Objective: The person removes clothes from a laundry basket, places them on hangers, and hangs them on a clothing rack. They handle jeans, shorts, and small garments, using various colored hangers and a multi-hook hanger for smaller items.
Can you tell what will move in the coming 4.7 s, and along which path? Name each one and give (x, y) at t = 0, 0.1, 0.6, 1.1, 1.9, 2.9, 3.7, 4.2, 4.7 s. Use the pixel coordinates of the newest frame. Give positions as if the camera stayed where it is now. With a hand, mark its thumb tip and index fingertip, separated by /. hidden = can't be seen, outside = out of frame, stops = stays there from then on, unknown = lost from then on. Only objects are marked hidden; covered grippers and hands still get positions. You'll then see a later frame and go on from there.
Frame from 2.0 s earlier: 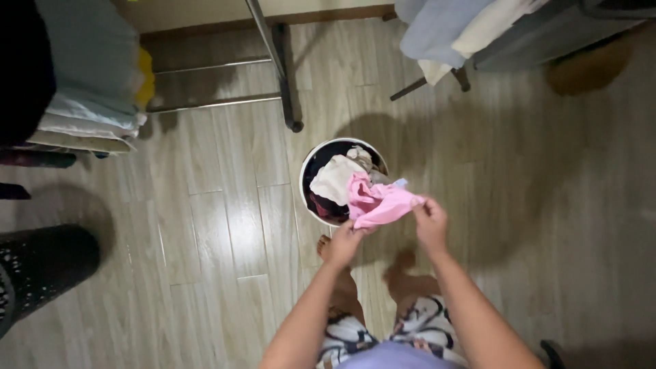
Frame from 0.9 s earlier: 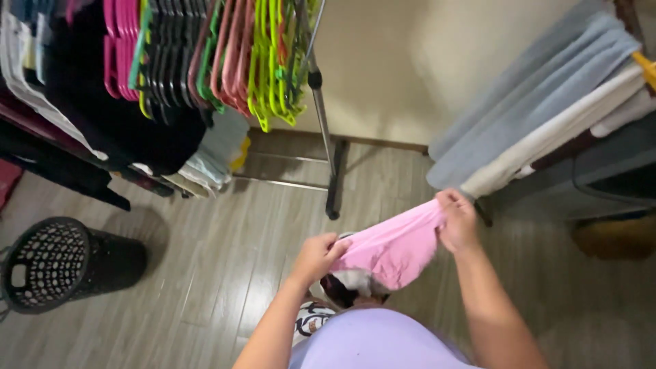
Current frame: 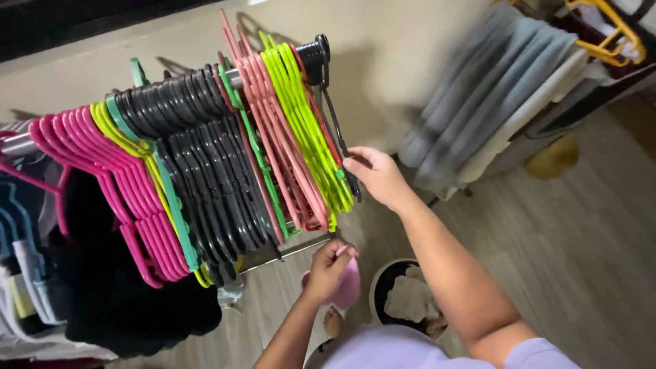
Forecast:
pink underwear: (344, 284) (351, 277) (341, 283) (320, 273) (272, 240) (266, 261) (254, 269) (264, 252) (262, 254)
black plastic hanger: (337, 128) (341, 130) (384, 94) (347, 131) (307, 176) (259, 147) (233, 163) (240, 128) (248, 138)
left hand: (351, 251)/(352, 255) (350, 249)/(351, 254) (349, 252)/(339, 261) (295, 218)/(283, 200) (250, 155)/(246, 127) (248, 185)/(232, 149) (238, 182)/(232, 146) (244, 185)/(233, 148) (247, 183)/(233, 148)
right hand: (349, 161)/(346, 152) (349, 161)/(346, 153) (398, 154)/(396, 149) (413, 184)/(392, 172) (325, 212)/(310, 200) (274, 186)/(267, 183) (240, 220)/(240, 210) (247, 171)/(243, 167) (254, 172)/(252, 171)

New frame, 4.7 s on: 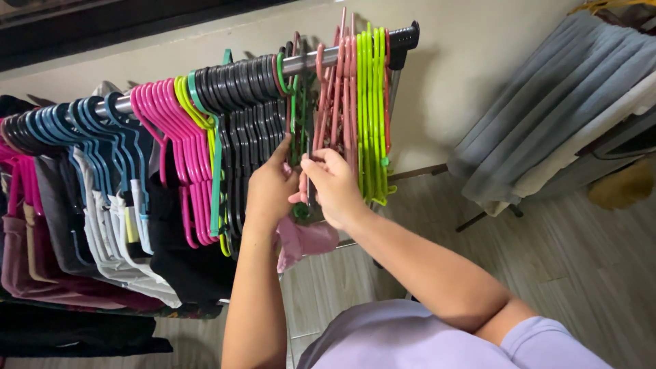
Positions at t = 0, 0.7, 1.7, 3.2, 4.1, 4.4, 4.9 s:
pink underwear: (303, 241) (298, 253) (443, 265) (412, 275) (411, 253) (360, 237) (392, 247)
black plastic hanger: (305, 128) (336, 137) stops
left hand: (296, 171)/(286, 137) (304, 214)/(294, 210) (454, 250)/(460, 241) (430, 244)/(427, 251) (331, 195)/(335, 198) (339, 203)/(344, 199) (342, 204)/(347, 204)
right hand: (305, 161)/(302, 160) (318, 218)/(327, 176) (464, 266)/(446, 260) (433, 258)/(440, 255) (381, 211)/(374, 196) (348, 209)/(344, 201) (357, 199)/(364, 200)

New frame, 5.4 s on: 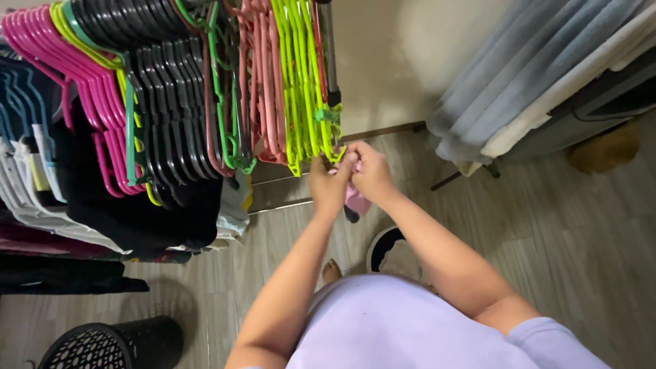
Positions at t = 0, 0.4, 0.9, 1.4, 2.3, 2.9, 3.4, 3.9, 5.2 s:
pink underwear: (356, 195) (364, 208) (354, 184) (346, 213) (347, 213) (300, 179) stops
lime green hanger with clips: (316, 87) (313, 86) (308, 86) (304, 96) (318, 89) (346, 75) stops
left hand: (350, 160)/(338, 156) (335, 151)/(329, 145) (329, 150)/(314, 144) (322, 159)/(314, 153) (340, 185)/(320, 166) (246, 146)/(222, 116) (180, 154)/(157, 134) (267, 167)/(207, 141) (371, 187)/(375, 166)
right hand: (347, 162)/(347, 152) (361, 167)/(360, 162) (353, 160)/(350, 158) (341, 163)/(339, 163) (345, 158)/(340, 157) (372, 134)/(373, 124) (347, 159)/(348, 146) (288, 189)/(290, 138) (458, 195)/(455, 187)

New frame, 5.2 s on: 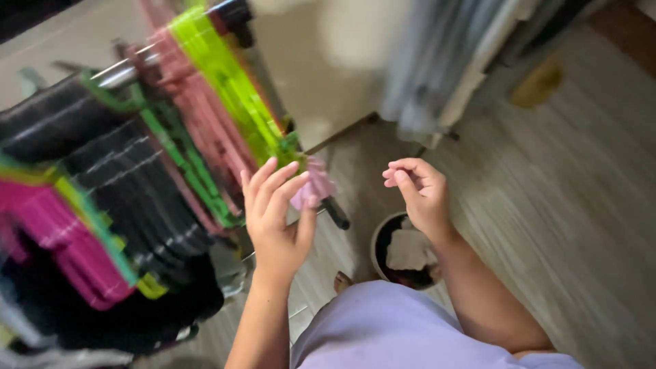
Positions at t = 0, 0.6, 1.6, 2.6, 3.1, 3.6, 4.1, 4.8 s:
peach underwear: hidden (436, 268) (436, 268) (436, 268) (433, 265) (431, 262) (422, 261) (452, 194)
white small garment: (407, 249) (407, 249) (407, 231) (423, 241) (412, 239) stops
left hand: (312, 198)/(306, 177) (399, 228)/(392, 207) (410, 241)/(396, 230) (439, 241)/(419, 227) (411, 234)/(399, 226) (405, 240)/(396, 240) (417, 238)/(424, 246) (438, 193)/(433, 192)
right hand: (398, 172)/(392, 167) (491, 186)/(486, 181) (467, 234)/(467, 232) (425, 239)/(414, 247) (437, 252)/(433, 250) (442, 247)/(441, 249) (441, 242)/(442, 241) (501, 170)/(494, 169)

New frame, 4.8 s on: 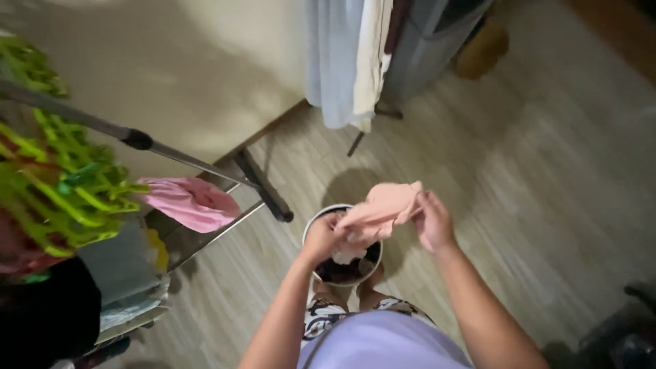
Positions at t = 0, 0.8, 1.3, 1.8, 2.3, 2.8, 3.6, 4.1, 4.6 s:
peach underwear: (379, 212) (336, 275) (336, 240) (326, 263) (298, 258) (279, 275) (275, 278) (274, 276) (295, 263)
lime green hanger with clips: (72, 169) (72, 169) (72, 169) (81, 206) (68, 212) (70, 217) (69, 231) (58, 230) (46, 218)
left hand: (347, 230)/(344, 226) (335, 260)/(331, 265) (235, 283)/(183, 285) (177, 275)/(120, 272) (159, 282)/(121, 269) (160, 284)/(134, 270) (164, 294)/(129, 276) (175, 287)/(127, 270) (264, 290)/(224, 272)
right hand: (420, 195)/(413, 194) (342, 266)/(343, 258) (337, 212)/(338, 221) (304, 224)/(306, 235) (262, 242)/(265, 239) (221, 276)/(215, 259) (213, 267)/(208, 249) (212, 266)/(207, 256) (253, 229)/(266, 233)

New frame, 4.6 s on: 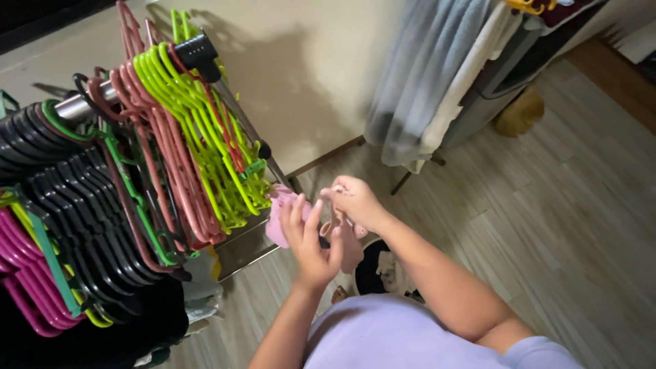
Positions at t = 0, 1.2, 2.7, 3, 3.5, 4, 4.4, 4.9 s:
pink underwear: (281, 215) (281, 215) (305, 239) (292, 232) (306, 234) (302, 241) (310, 222) (322, 251)
peach underwear: (346, 238) (361, 239) (326, 215) (346, 242) (303, 190) (321, 198) (321, 197) (318, 193)
thin red hanger: (220, 118) (220, 118) (267, 148) (286, 115) (259, 98) stops
lime green hanger with clips: (222, 144) (226, 135) (235, 137) (237, 137) (243, 129) (241, 134) (249, 144) (255, 147)
left hand: (336, 228)/(315, 202) (261, 170)/(254, 153) (259, 183)/(265, 172) (262, 184)/(267, 171) (279, 182)/(270, 165) (278, 186)/(267, 169) (293, 200)/(283, 187) (301, 211)/(288, 199)
right hand: (326, 193)/(334, 199) (342, 203)/(349, 208) (318, 226)/(319, 204) (309, 187)/(318, 170) (283, 151)/(290, 149) (280, 152)/(280, 147) (281, 151)/(282, 142) (284, 146)/(281, 135)

